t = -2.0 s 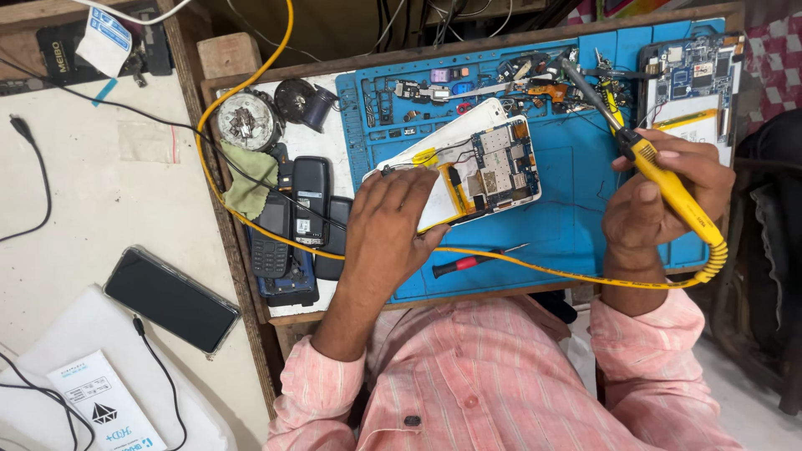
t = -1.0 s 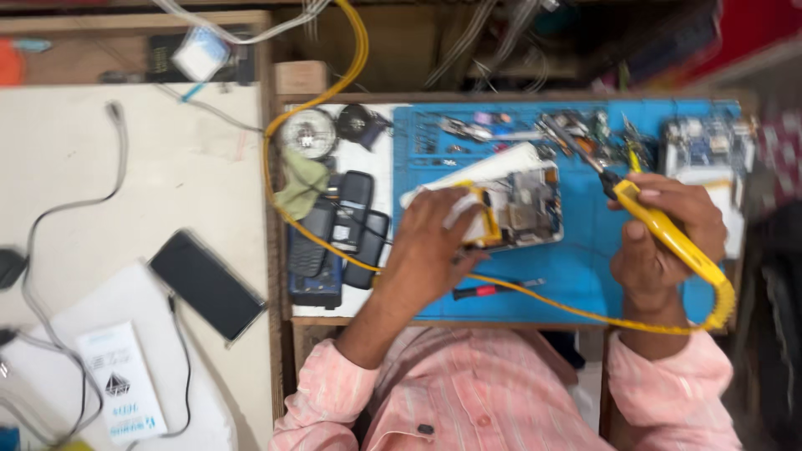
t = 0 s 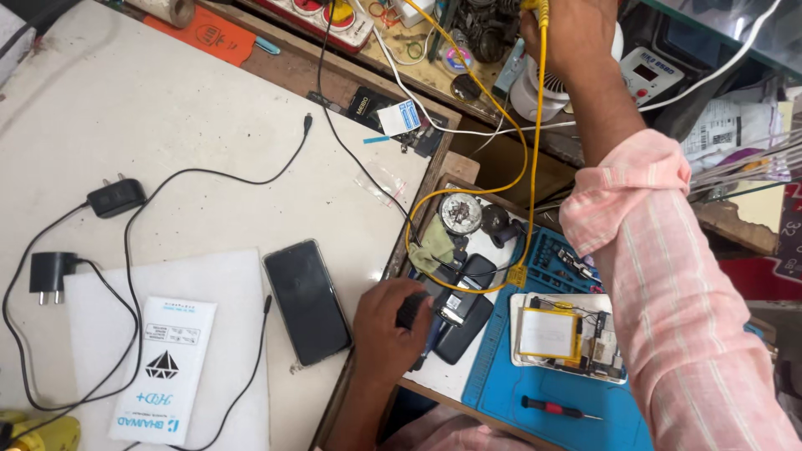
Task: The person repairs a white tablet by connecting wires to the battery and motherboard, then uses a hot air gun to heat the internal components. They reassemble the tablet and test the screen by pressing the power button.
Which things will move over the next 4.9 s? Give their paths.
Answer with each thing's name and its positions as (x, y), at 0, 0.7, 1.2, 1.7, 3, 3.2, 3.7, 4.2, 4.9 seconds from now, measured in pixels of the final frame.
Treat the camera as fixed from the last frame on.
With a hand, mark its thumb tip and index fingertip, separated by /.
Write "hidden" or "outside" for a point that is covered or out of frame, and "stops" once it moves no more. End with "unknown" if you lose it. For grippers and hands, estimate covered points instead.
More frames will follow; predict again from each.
yellow soldering iron: (565, 72) (524, 36) (524, 36) (524, 36) (524, 36) (524, 36) (524, 36) hidden hidden
white tablet with exposed circuit board: (568, 338) (568, 338) (568, 342) (591, 330) (559, 331) (559, 343) (545, 322) (552, 319) (558, 328)
left hand: (426, 299)/(418, 288) (412, 316)/(409, 296) (533, 379)/(571, 322) (571, 361)/(573, 288) (543, 322)/(532, 273) (528, 329)/(519, 287) (519, 325)/(510, 288) (536, 333)/(519, 293) (548, 336)/(526, 292)

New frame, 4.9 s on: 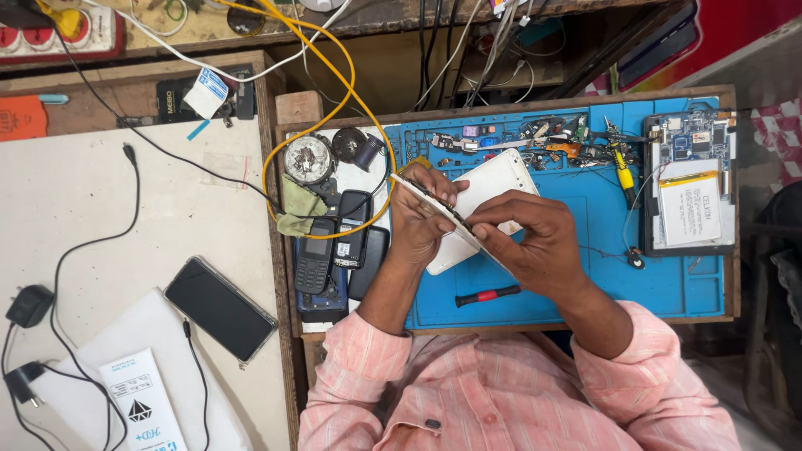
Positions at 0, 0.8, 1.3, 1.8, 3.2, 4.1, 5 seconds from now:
white tablet with exposed circuit board: (449, 218) (469, 219) (474, 211) (474, 207) (476, 201) stops
left hand: (454, 226)/(430, 189) (474, 218)/(443, 185) (482, 206)/(467, 174) (483, 195)/(472, 163) (481, 181)/(474, 157) stops
right hand: (475, 229)/(474, 223) (490, 222)/(491, 216) (510, 206)/(513, 200) (508, 192)/(512, 188) (512, 178)/(514, 171) stops

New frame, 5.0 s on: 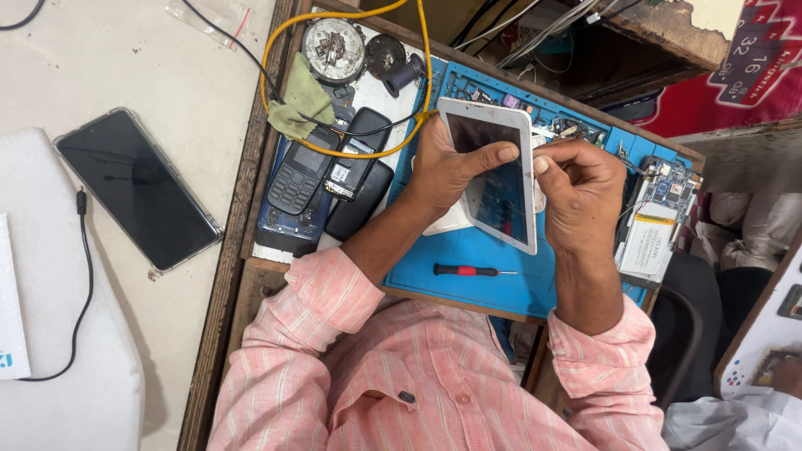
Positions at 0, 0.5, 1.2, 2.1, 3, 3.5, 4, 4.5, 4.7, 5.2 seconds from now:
white tablet with exposed circuit board: (491, 173) (499, 159) (511, 152) (506, 157) (454, 150) (446, 144) (408, 127) (418, 134) (440, 141) (443, 149)
left hand: (512, 153)/(506, 127) (515, 131)/(511, 110) (504, 138)/(490, 99) (497, 146)/(481, 102) (451, 132)/(432, 102) (446, 131)/(440, 100) (388, 116)/(377, 106) (403, 114)/(392, 96) (433, 131)/(427, 96) (435, 134)/(427, 102)
right hand: (536, 161)/(538, 156) (549, 134)/(547, 135) (561, 116)/(555, 117) (556, 127)/(552, 127) (492, 109)/(479, 106) (473, 104)/(461, 102) (472, 99)/(456, 99) (472, 101)/(457, 100) (471, 106)/(459, 104) (472, 116)/(465, 116)

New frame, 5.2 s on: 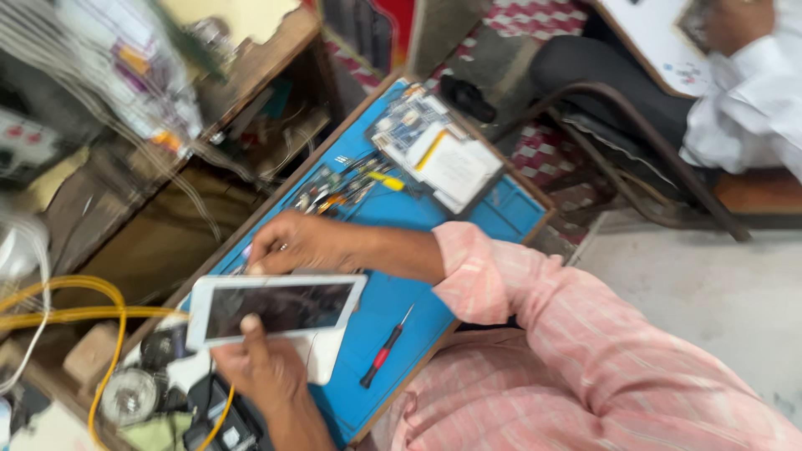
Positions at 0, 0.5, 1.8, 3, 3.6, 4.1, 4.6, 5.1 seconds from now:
white tablet with exposed circuit board: (276, 308) (293, 289) (268, 373) (286, 321) (278, 328) stops
silver battery with yellow edges: hidden hidden (311, 360) (346, 308) (351, 304) (345, 342) (361, 299) (353, 308)
left hand: (252, 320)/(230, 303) (272, 304)/(240, 290) (169, 448)/(189, 338) (235, 367)/(221, 299) stops
right hand: (257, 273)/(258, 274) (288, 249)/(289, 251) (345, 398)/(299, 342) (368, 331)/(334, 296) (368, 332)/(348, 297) (365, 365)/(359, 369) (365, 283)/(365, 267) (365, 282)/(360, 276)

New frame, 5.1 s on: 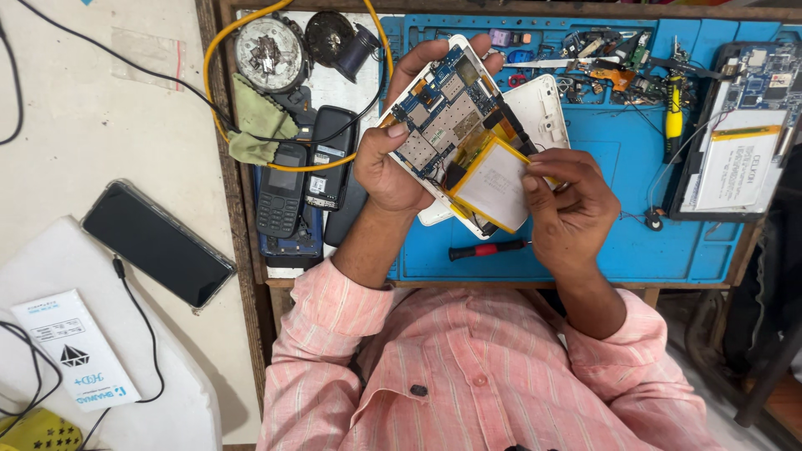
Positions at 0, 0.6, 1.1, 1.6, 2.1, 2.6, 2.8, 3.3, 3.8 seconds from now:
white tablet with exposed circuit board: (461, 138) (461, 139) (456, 135) (460, 137) (454, 132) (497, 137) (506, 147) (506, 165) (520, 177)
silver battery with yellow edges: (495, 184) (489, 183) (486, 182) (485, 173) (480, 166) (531, 147) (533, 143) (528, 158) (542, 173)
left hand: (401, 132)/(442, 53) (402, 137)/(446, 58) (390, 130)/(429, 49) (397, 133)/(432, 49) (392, 123)/(427, 44) (462, 149)/(460, 81) (478, 152)/(468, 120) (495, 177)/(472, 145) (492, 192)/(474, 166)
right hand: (531, 176)/(537, 167) (516, 176)/(527, 168) (483, 231)/(511, 178) (477, 222)/(499, 180) (472, 219)/(484, 169) (544, 178)/(541, 145) (553, 170)/(550, 146) (555, 182)/(551, 161) (544, 210)/(550, 168)

